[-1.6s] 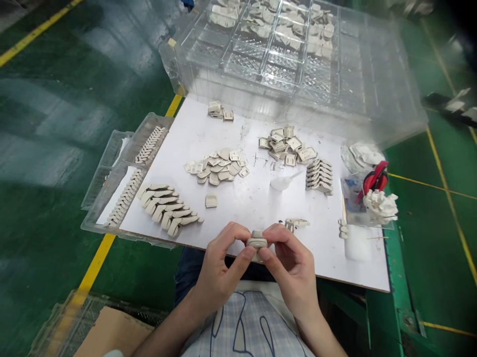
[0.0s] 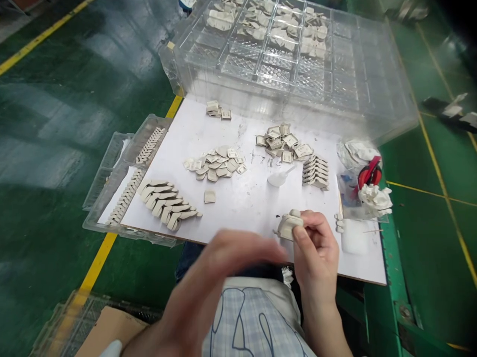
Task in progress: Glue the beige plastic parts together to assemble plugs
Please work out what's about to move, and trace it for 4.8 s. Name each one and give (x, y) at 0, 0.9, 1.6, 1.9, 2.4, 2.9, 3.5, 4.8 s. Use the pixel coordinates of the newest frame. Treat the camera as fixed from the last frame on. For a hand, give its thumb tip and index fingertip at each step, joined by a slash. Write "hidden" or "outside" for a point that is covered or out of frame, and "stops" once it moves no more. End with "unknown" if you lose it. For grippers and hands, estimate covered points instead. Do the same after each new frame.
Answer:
beige plastic plug body: (290, 226) (271, 248) (258, 239) (257, 233) (258, 235) (261, 240) (258, 240) (256, 254)
right hand: (296, 228)/(295, 228) (277, 248)/(276, 242) (259, 244)/(262, 245) (259, 235)/(261, 240) (258, 239)/(259, 240) (261, 244)/(264, 246) (259, 241)/(262, 246) (259, 259)/(262, 259)

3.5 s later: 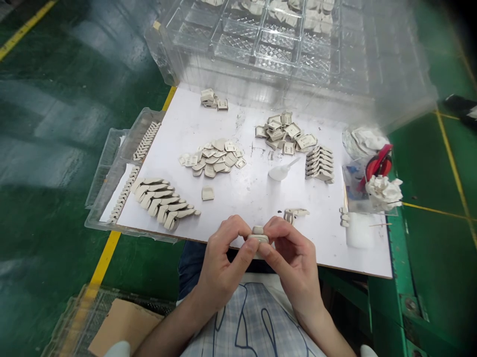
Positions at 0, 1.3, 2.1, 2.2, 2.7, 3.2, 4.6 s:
beige plastic plug body: (258, 239) (256, 255) (256, 249) (254, 248) (257, 250) (256, 254) (261, 256)
left hand: (256, 236)/(251, 254) (252, 256)/(249, 279) (251, 248)/(248, 270) (250, 248)/(247, 270) (253, 251)/(247, 272) (252, 256)/(252, 273) (253, 265)/(258, 263)
right hand: (259, 241)/(262, 246) (259, 262)/(262, 261) (261, 253)/(263, 256) (259, 254)/(262, 256) (263, 253)/(264, 260) (261, 260)/(259, 259) (273, 255)/(261, 248)

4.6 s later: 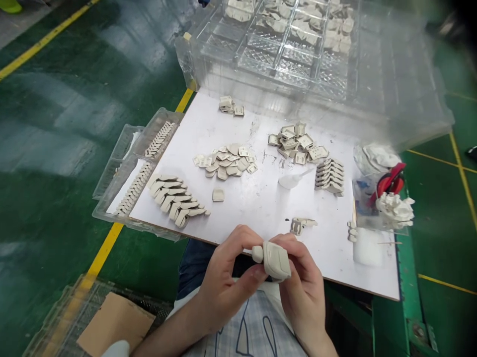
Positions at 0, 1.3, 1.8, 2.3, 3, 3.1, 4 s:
beige plastic plug body: (274, 260) (238, 226) (248, 235) (244, 224) stops
small square beige plastic part: hidden (347, 164) (274, 213) (264, 215) stops
white glue bottle with nozzle: (287, 185) (287, 185) (287, 185) (310, 186) (317, 209) (314, 210) (318, 209)
left hand: (267, 268)/(271, 267) (230, 227)/(251, 219) (238, 230)/(260, 229) (238, 216)/(255, 219) stops
right hand: (284, 261)/(273, 252) (334, 171)/(334, 158) (275, 228)/(262, 210) (308, 179)/(309, 179) (310, 188)/(312, 214) (308, 190)/(309, 216) (315, 189)/(314, 217)

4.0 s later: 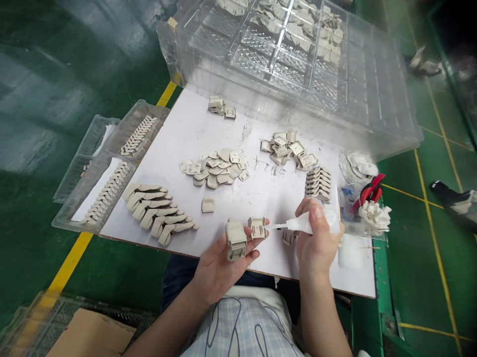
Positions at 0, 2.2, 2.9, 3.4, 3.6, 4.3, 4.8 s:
beige plastic plug body: (236, 239) (258, 245) (257, 247) (246, 242) (251, 248) (267, 281) (251, 241)
small square beige plastic part: (257, 228) (282, 237) (280, 240) (269, 232) (274, 235) (298, 267) (271, 248)
white glue bottle with nozzle: (312, 222) (285, 195) stops
thin metal needle: hidden hidden (306, 259) (439, 256) (434, 251) hidden hidden
left hand: (228, 230)/(248, 232) (251, 232)/(260, 233) (250, 232)/(259, 234) (241, 235)/(254, 224) (244, 239)/(260, 231) (257, 280)/(281, 273) (256, 248)/(255, 229)

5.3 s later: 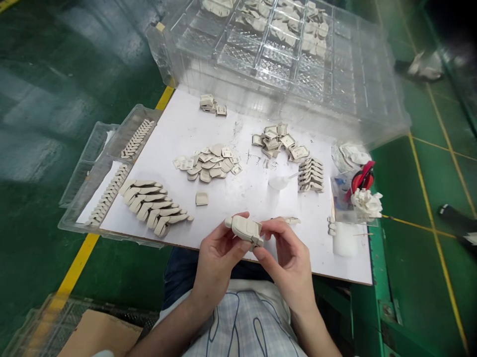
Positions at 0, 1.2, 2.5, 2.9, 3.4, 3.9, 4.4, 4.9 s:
beige plastic plug body: (244, 229) (256, 248) (241, 256) (186, 251) (177, 229) stops
small square beige plastic part: (257, 237) (249, 265) hidden hidden hidden hidden hidden hidden
beige plastic plug body: (291, 220) (291, 220) (291, 220) (291, 220) (291, 220) (284, 224) (247, 245) (240, 243)
left hand: (252, 235)/(246, 216) (248, 257)/(260, 255) (223, 265)/(233, 237) (181, 249)/(181, 246) (173, 230)/(171, 233) (204, 263)/(212, 263) (247, 244)/(244, 248) (242, 257)/(242, 242)
right hand: (253, 244)/(257, 228) (252, 262)/(258, 244) (242, 267)/(241, 240) (241, 259)/(238, 233) (281, 251)/(275, 236) (295, 226)/(290, 220) (269, 241)/(256, 232) (258, 235)/(254, 238)

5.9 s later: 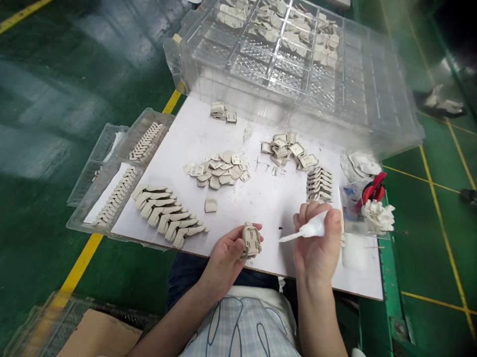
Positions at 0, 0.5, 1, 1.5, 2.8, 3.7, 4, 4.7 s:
white glue bottle with nozzle: (316, 226) (303, 232) (302, 233) (307, 235) (308, 240) (279, 191) stops
beige plastic plug body: (251, 240) (253, 240) (253, 240) (253, 239) (253, 239) (249, 238) (242, 262) (236, 268)
left hand: (243, 237)/(259, 229) (251, 241)/(261, 228) (250, 240)/(262, 228) (250, 239)/(261, 227) (249, 237)/(260, 226) (240, 235)/(256, 226) (228, 269)/(252, 247) (221, 278)/(244, 248)
right hand: (333, 207)/(315, 228) (311, 214)/(300, 237) (308, 215)/(298, 238) (316, 216)/(304, 238) (315, 220)/(307, 244) (276, 195)/(282, 193) (250, 198)/(244, 196) (229, 182)/(224, 187)

